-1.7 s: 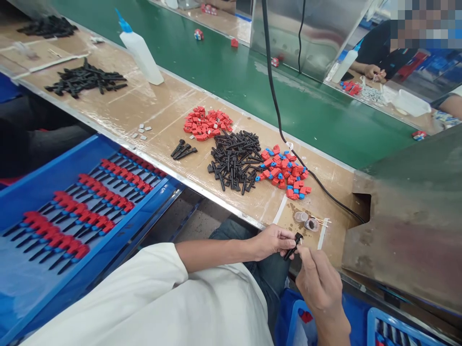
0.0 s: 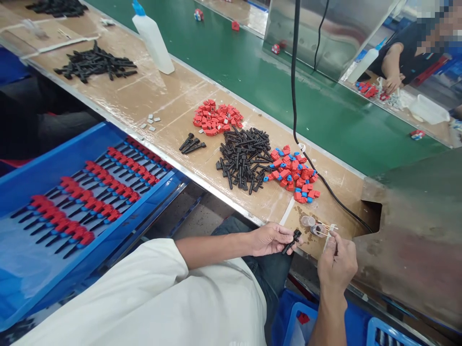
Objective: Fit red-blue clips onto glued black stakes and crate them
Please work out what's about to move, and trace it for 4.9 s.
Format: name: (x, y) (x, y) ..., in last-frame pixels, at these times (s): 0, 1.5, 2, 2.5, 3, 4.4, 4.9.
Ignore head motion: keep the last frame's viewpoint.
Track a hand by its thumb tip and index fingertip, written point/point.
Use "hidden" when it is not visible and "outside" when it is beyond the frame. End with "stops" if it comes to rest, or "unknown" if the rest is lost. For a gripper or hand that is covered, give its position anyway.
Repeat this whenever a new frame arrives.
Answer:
black plastic stake: (292, 241) (251, 204) (251, 205) (251, 205) (252, 205) (280, 229) (282, 241)
red-blue clip: hidden (271, 186) (277, 196) (276, 197) (277, 207) (296, 247) (297, 242)
left hand: (295, 240)/(300, 243) (250, 202)/(258, 201) (251, 203)/(258, 201) (251, 204)/(258, 202) (251, 205)/(259, 203) (282, 230)/(284, 228) (287, 245)/(284, 240)
right hand: (332, 238)/(328, 230) (273, 186)/(275, 183) (274, 191)/(276, 192) (279, 197)/(274, 192) (274, 209)/(280, 208) (307, 250)/(301, 243) (298, 247)/(294, 235)

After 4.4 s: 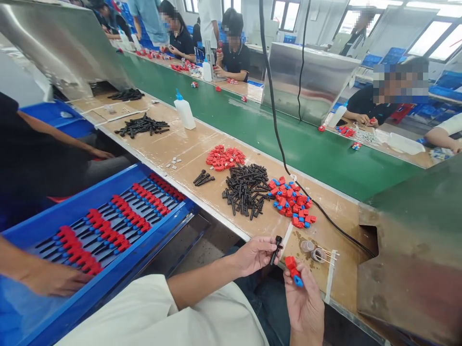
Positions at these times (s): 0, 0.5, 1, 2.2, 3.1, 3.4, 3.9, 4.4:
black plastic stake: (276, 250) (278, 260) (278, 261) (275, 265) (280, 277) (275, 297) (270, 300) (277, 264)
red-blue clip: (293, 270) (293, 263) (290, 264) (285, 266) (278, 287) (271, 309) (265, 311) (288, 285)
left hand: (278, 249)/(280, 249) (281, 262)/(281, 261) (280, 265)/(275, 264) (276, 272)/(271, 270) (268, 302)/(276, 272) (261, 318)/(272, 293) (254, 326)/(270, 301) (266, 260)/(289, 245)
right hand: (303, 272)/(298, 266) (294, 266)/(291, 258) (290, 267)/(289, 257) (284, 271)/(286, 260) (275, 292)/(280, 275) (266, 310)/(271, 293) (258, 316)/(266, 304) (295, 276)/(272, 293)

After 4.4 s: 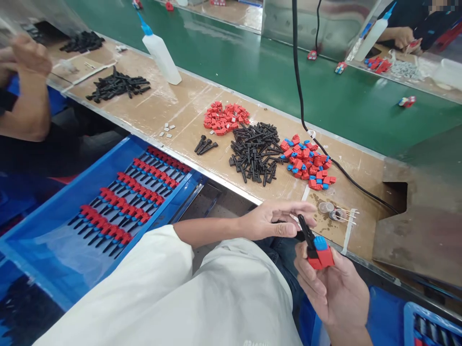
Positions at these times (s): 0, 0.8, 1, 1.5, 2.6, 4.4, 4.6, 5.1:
black plastic stake: (306, 234) (299, 223) (308, 236) outside outside hidden hidden hidden
red-blue clip: (321, 254) (306, 245) (312, 260) outside outside hidden hidden hidden
right hand: (329, 246)/(303, 260) (314, 242)/(299, 242) (319, 255)/(296, 252) outside outside unknown

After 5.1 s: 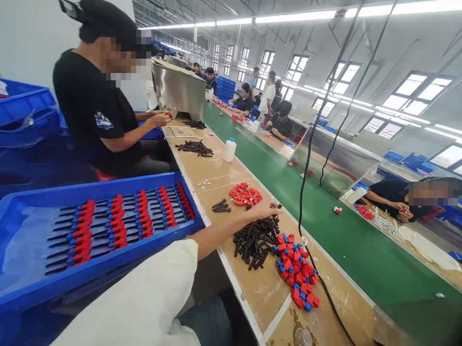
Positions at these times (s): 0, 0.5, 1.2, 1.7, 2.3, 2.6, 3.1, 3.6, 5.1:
black plastic stake: (275, 206) (269, 292) (267, 334) (269, 332) (271, 330) (270, 330) (272, 331) outside outside
left hand: (283, 217)/(279, 220) (277, 285)/(282, 291) (277, 325)/(277, 336) (278, 323)/(279, 337) (278, 321)/(280, 335) (278, 320)/(280, 335) (277, 326)/(280, 334) outside outside

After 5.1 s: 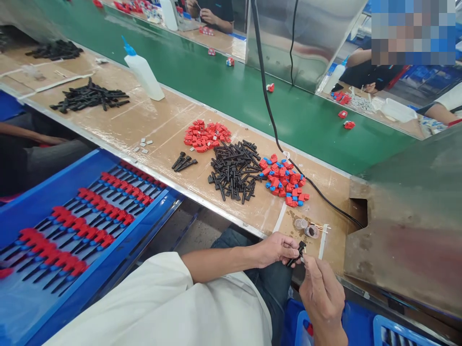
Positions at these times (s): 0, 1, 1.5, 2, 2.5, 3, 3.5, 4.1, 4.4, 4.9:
cotton swab: (303, 256) (303, 255) (299, 254) (335, 257) (330, 241) (321, 229) (317, 229) hidden hidden hidden
black plastic stake: (297, 254) (294, 253) (292, 255) (289, 256) (288, 253) (287, 250) (287, 249) (265, 234) (254, 232) (253, 227)
left hand: (305, 255)/(297, 258) (299, 255)/(294, 256) (296, 256)/(293, 258) (290, 255)/(296, 258) (290, 252)/(295, 255) (291, 249)/(294, 252) (291, 250)/(293, 252) (265, 232)/(270, 233) (256, 229)/(260, 230) (254, 221)/(264, 226)
right hand: (309, 263)/(302, 255) (307, 269)/(301, 263) (304, 266)/(294, 261) (347, 264)/(346, 260) (331, 241)/(327, 239) (326, 235)/(322, 233) (322, 236)/(321, 230) (281, 186)/(286, 189) (269, 184)/(274, 183) (288, 201)/(284, 207)

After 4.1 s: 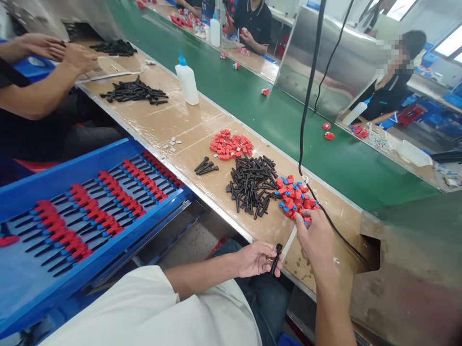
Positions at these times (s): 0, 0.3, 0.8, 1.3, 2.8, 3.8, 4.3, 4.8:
black plastic stake: (276, 259) (266, 255) (267, 251) (291, 277) (288, 274) (303, 293) (304, 314) (305, 278)
red-blue clip: hidden hidden (305, 239) (320, 274) (295, 272) (301, 304) (297, 330) (316, 306)
left hand: (277, 257)/(280, 259) (269, 253)/(272, 254) (272, 246)/(278, 252) (298, 275)/(303, 272) (296, 284)/(282, 275) (295, 310)/(293, 285) (287, 340)/(293, 310) (303, 300)/(316, 270)
right hand: (299, 213)/(302, 216) (284, 206)/(289, 206) (309, 233)/(300, 235) (324, 280)/(317, 268) (295, 277)/(296, 266) (298, 308)/(303, 289) (289, 326)/(295, 314) (322, 304)/(298, 301)

